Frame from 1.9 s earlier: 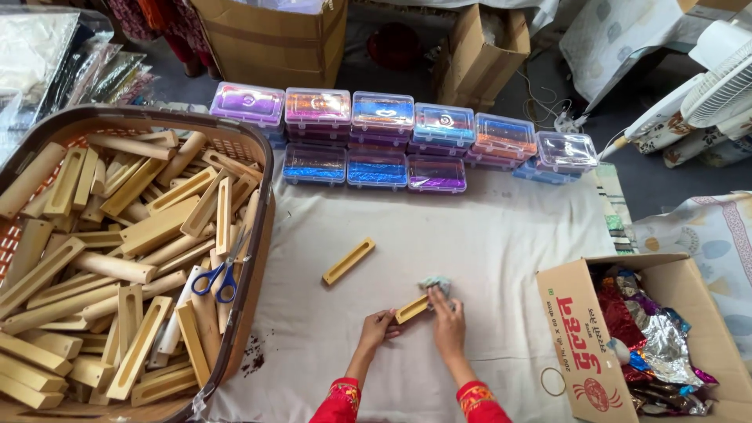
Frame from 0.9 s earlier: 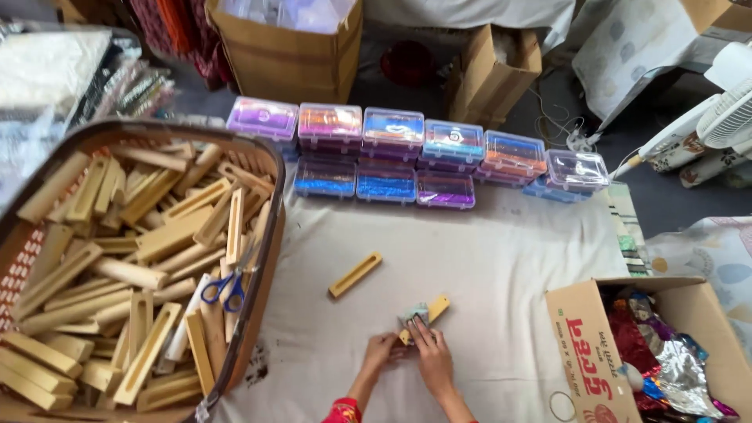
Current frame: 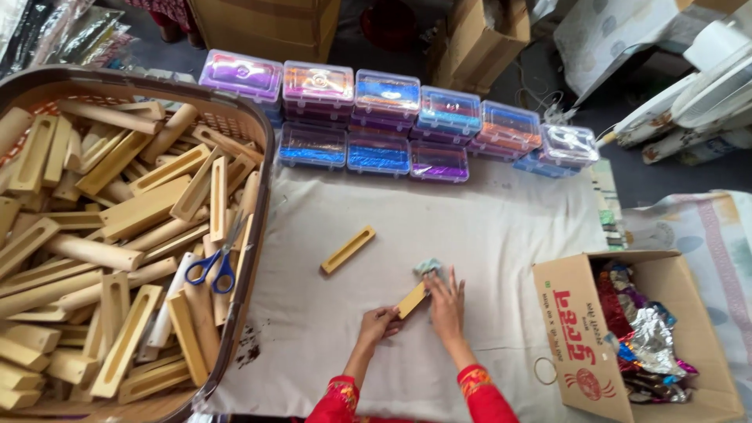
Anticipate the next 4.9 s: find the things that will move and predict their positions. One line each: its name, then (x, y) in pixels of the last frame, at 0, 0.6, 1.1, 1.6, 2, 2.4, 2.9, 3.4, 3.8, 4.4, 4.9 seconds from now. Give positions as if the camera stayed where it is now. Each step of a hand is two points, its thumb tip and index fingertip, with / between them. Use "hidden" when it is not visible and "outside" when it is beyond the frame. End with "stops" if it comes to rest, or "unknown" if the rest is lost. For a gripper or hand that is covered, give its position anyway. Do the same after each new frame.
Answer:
small floral cloth rag: (429, 269) (426, 268) (422, 273) (415, 278) (409, 294) (446, 288) (407, 304) (405, 301) (435, 288) (420, 295) (449, 286)
right hand: (435, 294)/(426, 273) (435, 299)/(423, 278) (430, 300)/(418, 280) (428, 304)/(416, 284) (422, 320)/(409, 299) (447, 312)/(448, 292) (414, 324)/(406, 305) (413, 324)/(401, 299) (433, 312)/(427, 285) (422, 318)/(411, 292) (441, 305)/(439, 281)

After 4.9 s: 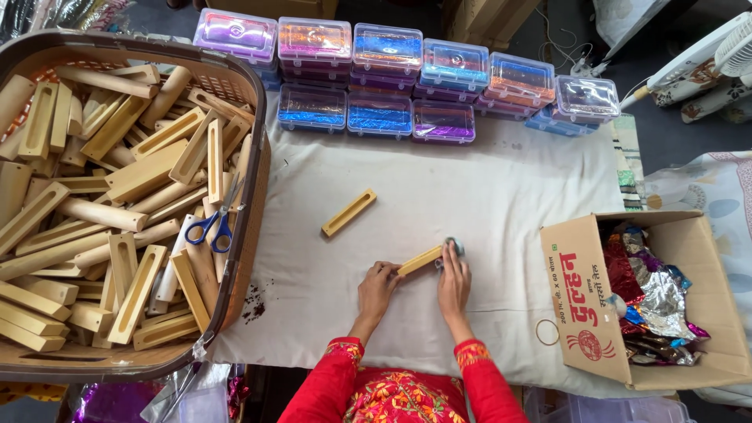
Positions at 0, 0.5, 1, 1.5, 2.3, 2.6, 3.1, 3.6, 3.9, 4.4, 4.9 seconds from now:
small floral cloth rag: (452, 249) (449, 262) (436, 242) (437, 246) (406, 260) (428, 246) (440, 246) (428, 241) (410, 251) (447, 258) (426, 243)
right hand: (445, 269)/(442, 245) (446, 284)/(438, 267) (441, 268)/(429, 249) (443, 257)/(436, 243) (417, 272)/(407, 261) (431, 271)/(423, 252) (442, 272)/(432, 250) (435, 267)/(424, 246) (420, 277)/(409, 256) (439, 282)/(441, 264) (428, 271)/(424, 253)

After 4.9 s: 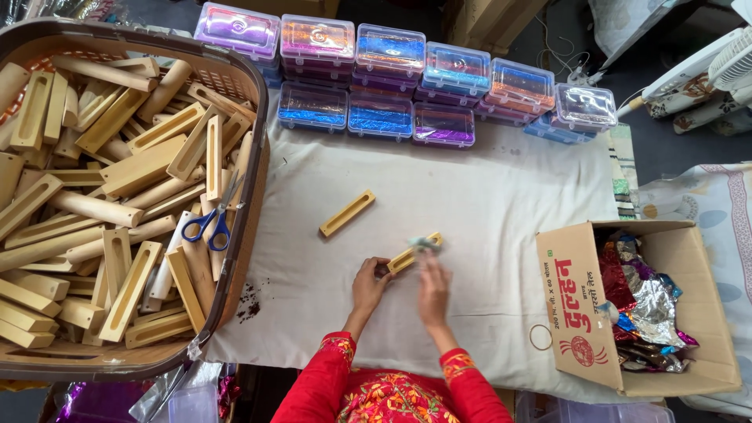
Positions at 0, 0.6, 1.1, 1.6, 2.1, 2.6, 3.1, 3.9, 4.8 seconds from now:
small floral cloth rag: (423, 244) (402, 259) (401, 262) (401, 253) (401, 254) (401, 256) (406, 256) (445, 241) (422, 247)
right hand: (424, 272)/(421, 254) (406, 292)/(397, 268) (405, 281)/(401, 267) (409, 283)/(397, 260) (410, 282)/(400, 258) (407, 281)/(398, 260) (413, 286)/(402, 261) (447, 272)/(440, 251) (433, 274)/(418, 248)

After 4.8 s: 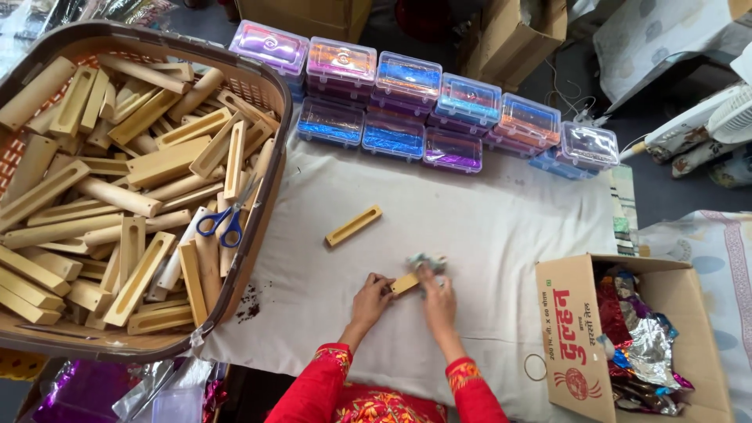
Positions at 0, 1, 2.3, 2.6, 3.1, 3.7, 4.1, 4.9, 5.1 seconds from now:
slotted wooden block: (414, 278) (417, 277) (417, 282) (423, 277) (427, 284) (430, 284) (426, 284) (427, 278) (425, 278)
small floral cloth rag: (425, 264) (401, 276) (404, 272) (404, 276) (415, 276) (409, 277) (446, 266) (428, 270) (427, 267)
right hand: (434, 292)/(421, 265) (412, 312)/(397, 283) (411, 289)/(408, 278) (410, 292)/(407, 283) (424, 293)/(422, 282) (401, 297)/(403, 289) (441, 293)/(441, 273) (418, 298)/(423, 280) (420, 294)/(422, 275)

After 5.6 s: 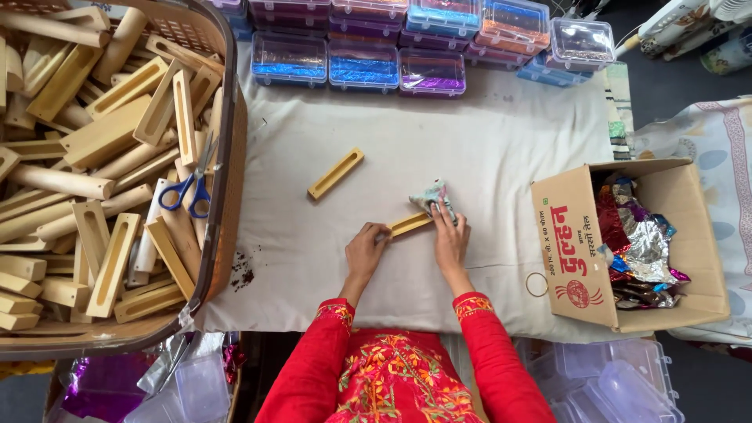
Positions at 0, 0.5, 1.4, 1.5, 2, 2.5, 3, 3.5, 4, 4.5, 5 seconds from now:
slotted wooden block: (336, 174) (336, 174) (336, 174) (336, 174) (336, 174) (336, 174) (337, 182) (381, 207) (407, 229) stops
small floral cloth rag: (434, 197) (427, 204) (427, 208) (426, 208) (446, 199) (493, 206) stops
left hand: (390, 236)/(388, 230) (391, 238)/(385, 226) (391, 237)/(378, 222) (392, 238)/(379, 222) (392, 240)/(379, 224) (381, 230)/(371, 211) (323, 211)/(317, 192) (347, 216)/(351, 215) (384, 227)/(383, 215) (385, 234)/(388, 211) (379, 235)/(382, 218)
right hand: (441, 229)/(432, 204) (437, 233)/(428, 213) (430, 229)/(429, 217) (426, 226)/(425, 214) (452, 229)/(444, 210) (448, 224)/(461, 202) (407, 233)/(410, 209) (402, 232)/(422, 197) (426, 233)/(422, 215) (423, 234)/(418, 217) (428, 235)/(425, 217)

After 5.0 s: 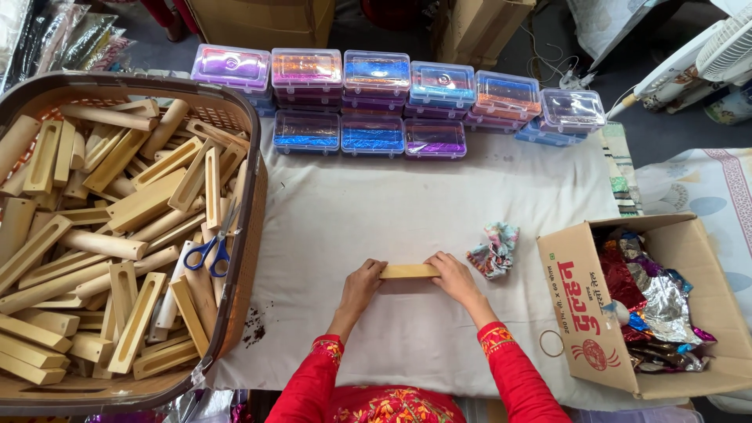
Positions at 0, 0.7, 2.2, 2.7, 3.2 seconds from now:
slotted wooden block: (409, 270) (410, 272) (436, 274) (411, 261) (398, 260)
left hand: (382, 281)/(385, 264) (381, 282)/(385, 251) (379, 231)/(394, 217) (398, 272)/(412, 237) (397, 257)/(393, 225)
right hand: (430, 280)/(426, 262) (432, 282)/(428, 265) (379, 295)/(417, 255) (449, 334)/(447, 322) (491, 353)/(491, 340)

